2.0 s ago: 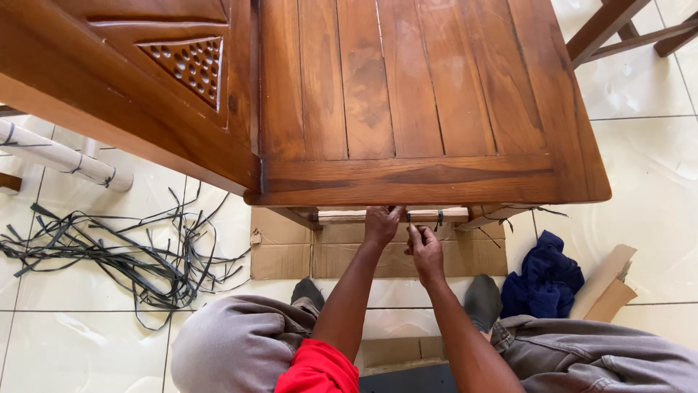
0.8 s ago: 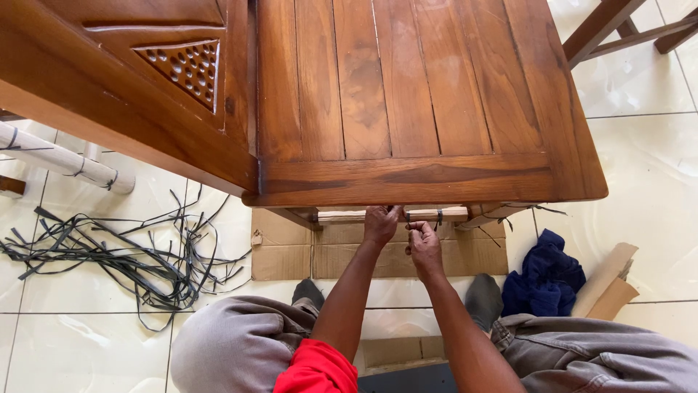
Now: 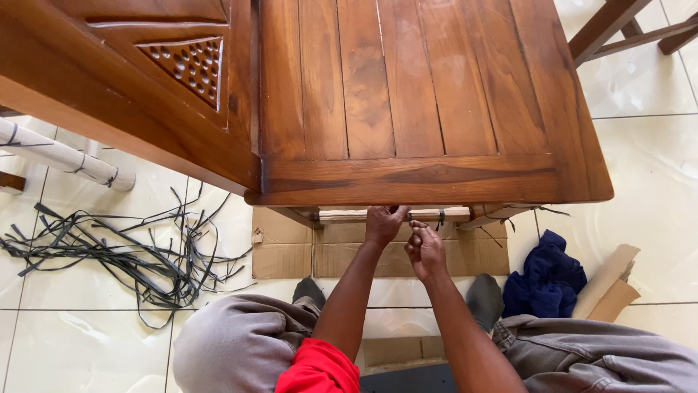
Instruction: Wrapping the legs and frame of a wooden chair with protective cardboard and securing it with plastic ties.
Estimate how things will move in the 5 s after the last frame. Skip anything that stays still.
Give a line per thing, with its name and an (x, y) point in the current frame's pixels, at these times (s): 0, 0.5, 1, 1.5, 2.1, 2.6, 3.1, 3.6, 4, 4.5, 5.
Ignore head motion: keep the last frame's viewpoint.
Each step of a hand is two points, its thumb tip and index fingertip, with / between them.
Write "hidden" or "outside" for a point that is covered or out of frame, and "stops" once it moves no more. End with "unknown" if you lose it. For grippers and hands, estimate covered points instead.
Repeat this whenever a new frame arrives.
left hand: (411, 205)/(404, 217) (414, 210)/(411, 210) (411, 208)/(410, 213) (405, 219)/(414, 214) stops

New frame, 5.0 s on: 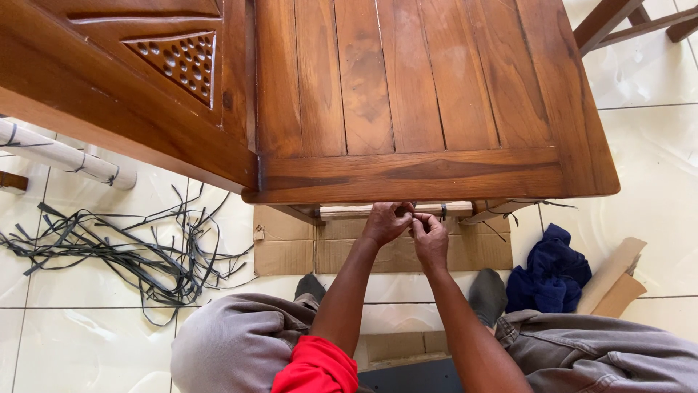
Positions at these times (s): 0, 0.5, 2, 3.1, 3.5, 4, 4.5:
left hand: (409, 217)/(413, 212) (409, 214)/(411, 210) (408, 206)/(404, 207) (413, 210)/(411, 207) (409, 231)/(404, 214) (396, 250)/(393, 219) (381, 253)/(379, 240)
right hand: (413, 221)/(411, 217) (414, 221)/(412, 218) (413, 224)/(412, 225) (396, 273)/(398, 276) (397, 279)/(396, 280) (384, 285)/(383, 284) (375, 294)/(373, 291)

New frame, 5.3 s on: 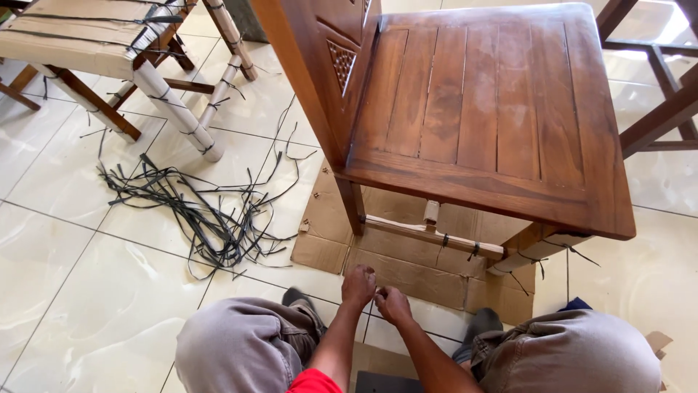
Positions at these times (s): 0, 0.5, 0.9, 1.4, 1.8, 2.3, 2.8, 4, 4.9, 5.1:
left hand: (371, 275)/(371, 274) (356, 272)/(355, 268) (335, 283)/(322, 269) (336, 282)/(320, 267) (332, 276)/(319, 266) (317, 269)/(306, 260) (311, 268)/(291, 262) (314, 268)/(301, 263) (277, 259)/(272, 236) (276, 253)/(277, 247)
right hand: (377, 296)/(379, 300) (373, 298)/(378, 300) (366, 301)/(372, 304) (363, 300)/(369, 303) (357, 294)/(361, 298) (353, 292)/(358, 296) (359, 297)/(364, 300) (359, 294)/(364, 298) (358, 298)/(361, 304) (356, 296)/(359, 303)

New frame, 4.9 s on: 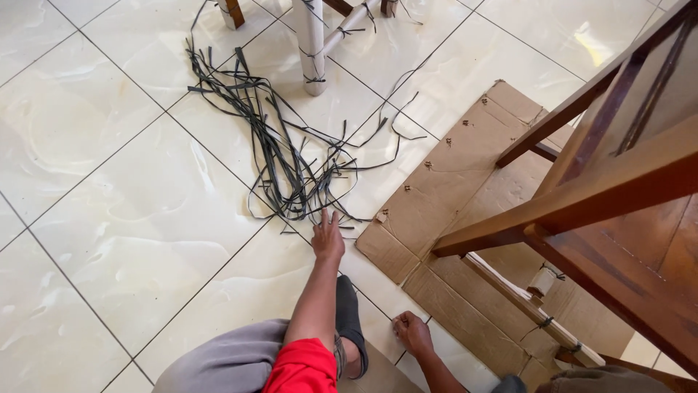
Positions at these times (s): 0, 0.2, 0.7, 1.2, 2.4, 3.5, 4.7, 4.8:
black plastic tie: (327, 218) (329, 216) (333, 237) (412, 281) (453, 336) (467, 336) (476, 294) (471, 288)
thin black plastic strand: hidden hidden hidden hidden (463, 312) (400, 380) stops
left hand: (330, 239)/(334, 212) (330, 232)/(333, 226) (364, 253)/(360, 253) (410, 273)/(408, 269) (450, 313)/(448, 309) (469, 329)/(469, 317) (488, 276)/(483, 277) (488, 273)/(483, 275)
right hand: (397, 321)/(396, 328) (396, 320)/(396, 327) (396, 320)/(398, 324) (430, 309)/(426, 309) (466, 344)/(460, 343) (479, 338)/(469, 330) (471, 299)/(469, 294) (469, 294)/(466, 288)

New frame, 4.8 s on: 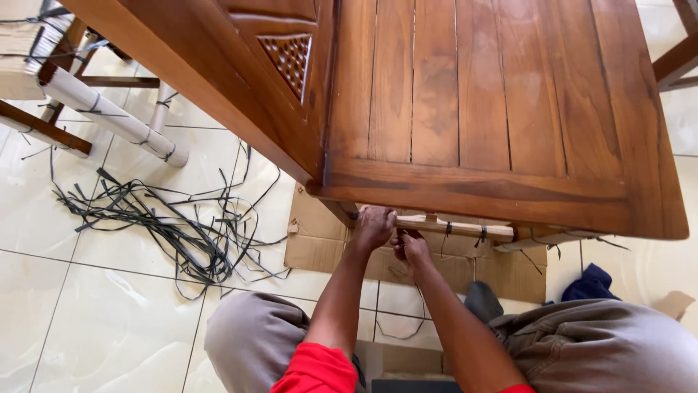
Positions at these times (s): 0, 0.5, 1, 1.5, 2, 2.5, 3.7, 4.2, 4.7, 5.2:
left hand: (394, 213)/(394, 215) (391, 213)/(387, 216) (392, 212)/(392, 211) (397, 217)/(399, 220) (401, 220)/(399, 223) (401, 221)/(402, 220) (397, 229)/(401, 217) (399, 224)/(398, 216) (401, 222)/(401, 221) (395, 213)/(397, 221)

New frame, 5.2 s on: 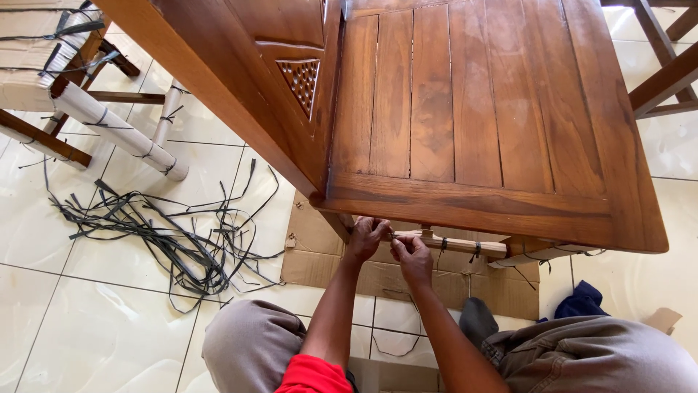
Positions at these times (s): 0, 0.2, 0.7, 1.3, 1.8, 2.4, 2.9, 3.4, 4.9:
left hand: (389, 224)/(391, 231) (386, 222)/(386, 231) (384, 224)/(381, 229) (389, 226)/(388, 224) (393, 233)/(390, 228) (389, 230)/(389, 228) (388, 233)/(389, 230) (396, 239)/(393, 233) (388, 239)/(393, 234)
right hand: (395, 241)/(397, 239) (394, 246)/(395, 244) (394, 249)/(394, 236) (395, 253)/(393, 235) (395, 252)/(392, 234) (396, 252)/(396, 250) (392, 253)/(392, 253) (389, 254)/(389, 255) (395, 239)/(393, 239)

